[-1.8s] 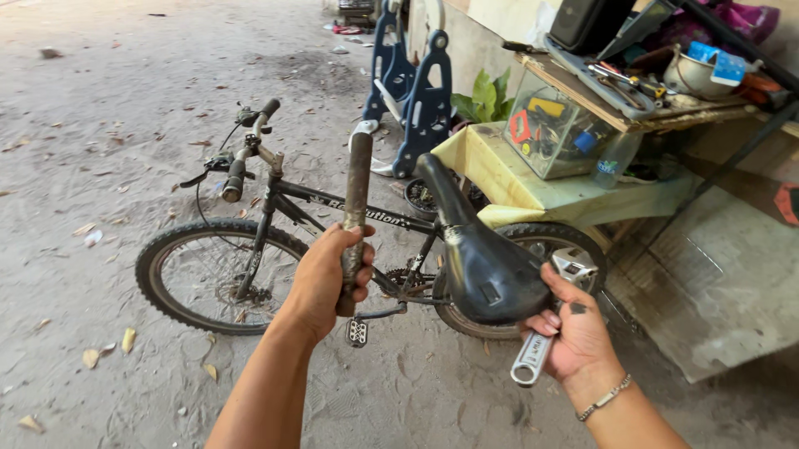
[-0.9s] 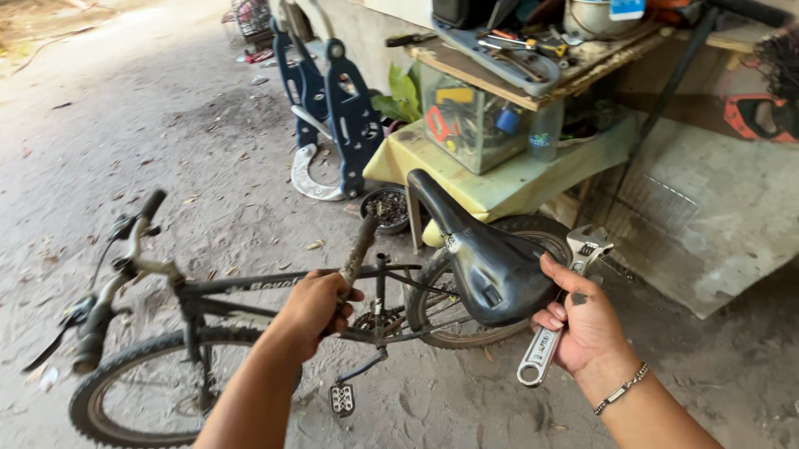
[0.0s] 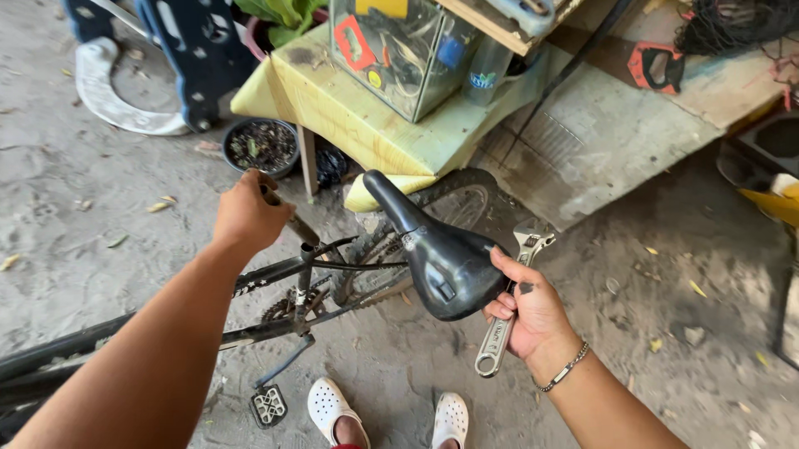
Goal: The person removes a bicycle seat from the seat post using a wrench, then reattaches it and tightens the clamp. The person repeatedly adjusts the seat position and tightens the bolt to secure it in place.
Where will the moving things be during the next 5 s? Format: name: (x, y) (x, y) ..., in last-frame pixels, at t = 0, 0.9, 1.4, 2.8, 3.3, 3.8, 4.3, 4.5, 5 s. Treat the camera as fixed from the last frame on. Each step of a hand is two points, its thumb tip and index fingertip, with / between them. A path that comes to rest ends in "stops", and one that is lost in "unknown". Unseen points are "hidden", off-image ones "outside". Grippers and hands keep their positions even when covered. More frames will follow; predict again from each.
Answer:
black bicycle saddle: (443, 258) (440, 225) (430, 221) outside outside hidden hidden outside outside
silver adjustable wrench: (509, 306) (497, 273) (492, 268) (557, 347) outside outside outside outside outside
rusty metal seat post: (290, 217) (319, 218) (317, 217) hidden outside stops
left hand: (292, 207)/(269, 190) (339, 207)/(326, 194) (330, 222)/(318, 195) outside/(376, 381) outside unknown
right hand: (498, 249)/(502, 262) (494, 218)/(499, 232) (487, 213)/(490, 226) (554, 408)/(549, 384) outside outside outside outside outside

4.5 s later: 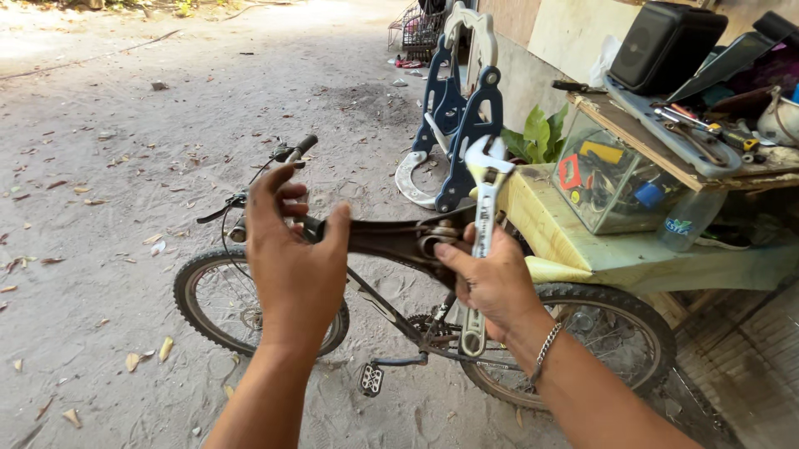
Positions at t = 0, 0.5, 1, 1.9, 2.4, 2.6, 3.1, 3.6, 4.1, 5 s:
black bicycle saddle: (402, 241) (421, 252) (410, 262) (389, 287) (385, 273) (384, 274) (393, 258) (433, 298) (435, 288) (369, 269)
silver adjustable wrench: (482, 237) (482, 235) (470, 246) (449, 276) (434, 301) (432, 295) (471, 270) (501, 308) (509, 298) (432, 278)
left hand: (347, 210)/(305, 183) (432, 258)/(441, 261) (425, 282)/(433, 284) (368, 261)/(386, 282) (334, 254)/(344, 290) (324, 257)/(337, 288) (351, 251)/(354, 275) (398, 296)/(425, 308) (406, 281)/(432, 301) (345, 266)/(339, 285)
right hand: (441, 248)/(465, 239) (439, 260)/(462, 254) (430, 271)/(452, 262) (443, 300)/(435, 300) (438, 326)/(440, 344) (437, 329)/(433, 330) (448, 294)/(458, 297) (486, 281)/(477, 287) (492, 283)/(494, 295) (432, 307)/(428, 312)

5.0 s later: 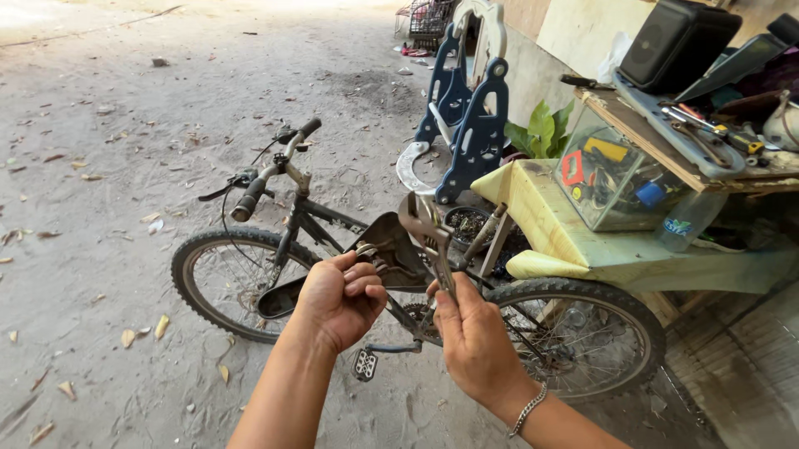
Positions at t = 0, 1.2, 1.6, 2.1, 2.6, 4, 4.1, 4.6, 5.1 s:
black bicycle saddle: (377, 256) (378, 237) (369, 237) (375, 237) (410, 233) (434, 254) (437, 261) (404, 253) (379, 249)
silver adjustable wrench: (441, 264) (437, 258) (421, 273) (432, 262) (496, 279) (500, 289) (503, 296) (496, 285) (450, 301)
left hand: (352, 252)/(347, 270) (344, 232)/(344, 252) (343, 227)/(340, 247) (344, 230)/(340, 249) (373, 236)/(368, 250) (404, 269)/(428, 278) (403, 277)/(434, 293) (364, 254)/(395, 264) (351, 245)/(368, 263)
right hand: (441, 292)/(435, 298) (435, 281)/(428, 289) (422, 296)/(427, 309) (433, 283)/(430, 292) (488, 237)/(479, 255) (484, 270)/(484, 276) (484, 272)/(486, 279) (489, 263)/(478, 273) (445, 279)/(429, 282)

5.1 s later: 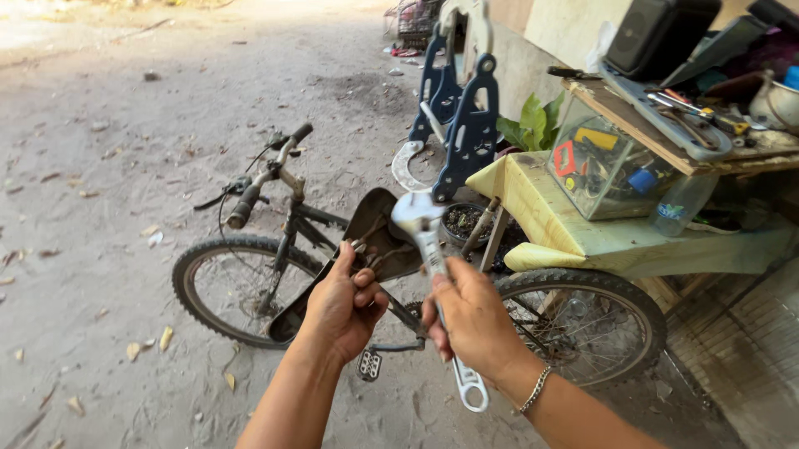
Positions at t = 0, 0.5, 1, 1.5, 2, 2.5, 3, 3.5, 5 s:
black bicycle saddle: (370, 247) (372, 244) (384, 235) (392, 233) (383, 223) (385, 205) (389, 213) (391, 209) (503, 281)
silver adjustable wrench: (442, 293) (447, 296) (465, 283) (481, 282) (449, 269) (452, 253) (459, 250) (465, 241) (591, 293)
left hand: (340, 245)/(359, 262) (343, 231)/(358, 253) (356, 222)/(371, 241) (363, 228)/(381, 243) (363, 219)/(382, 231) (357, 203)/(380, 219) (367, 198)/(376, 219) (369, 195)/(379, 211) (483, 252)/(488, 274)
right hand: (435, 272)/(420, 276) (441, 274)/(426, 274) (460, 287)/(448, 266) (481, 303)/(472, 293) (452, 301)/(443, 280) (454, 288)/(453, 257) (466, 282)/(454, 273) (469, 274)/(455, 257) (555, 299)/(567, 306)

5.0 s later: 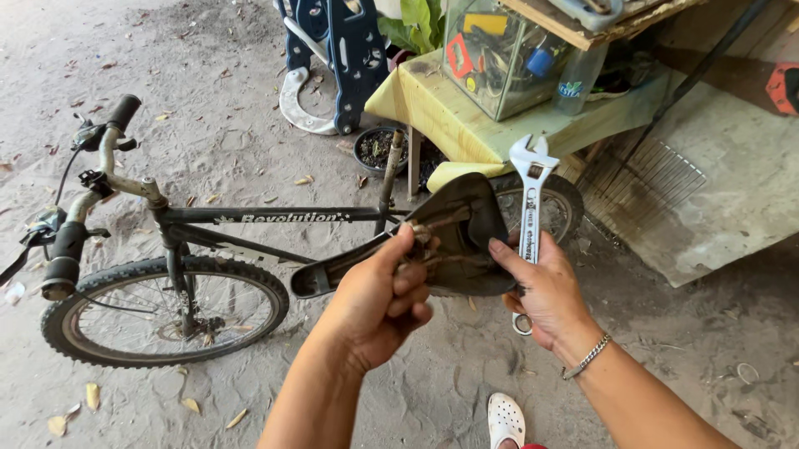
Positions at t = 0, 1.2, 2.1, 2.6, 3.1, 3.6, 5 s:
black bicycle saddle: (437, 247) (468, 357) outside outside outside (701, 311) (516, 94)
silver adjustable wrench: (529, 227) (691, 343) outside outside outside outside (578, 232)
left hand: (404, 226)/(418, 250) (350, 363)/(387, 371) outside outside outside (589, 293)/(610, 302) (440, 141)/(450, 154)
right hand: (496, 245)/(508, 247) (585, 359)/(616, 341) outside outside outside outside (617, 298)/(589, 271)

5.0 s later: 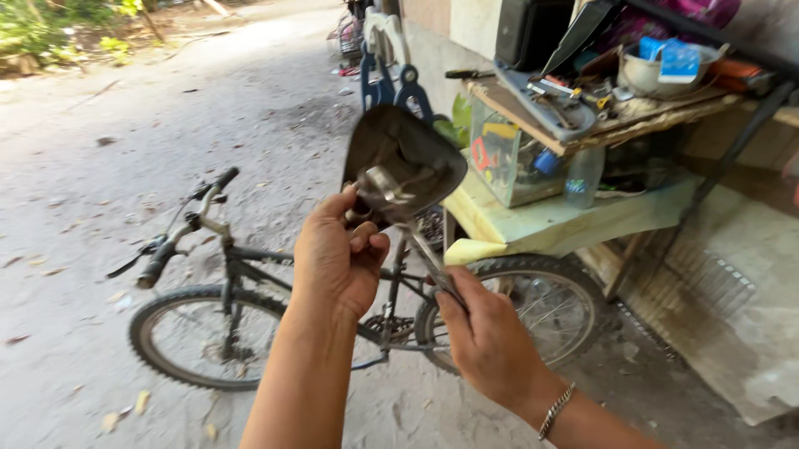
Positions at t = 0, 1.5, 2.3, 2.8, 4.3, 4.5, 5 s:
black bicycle saddle: (393, 168) hidden hidden hidden hidden hidden outside
silver adjustable wrench: (422, 249) hidden hidden hidden hidden hidden outside

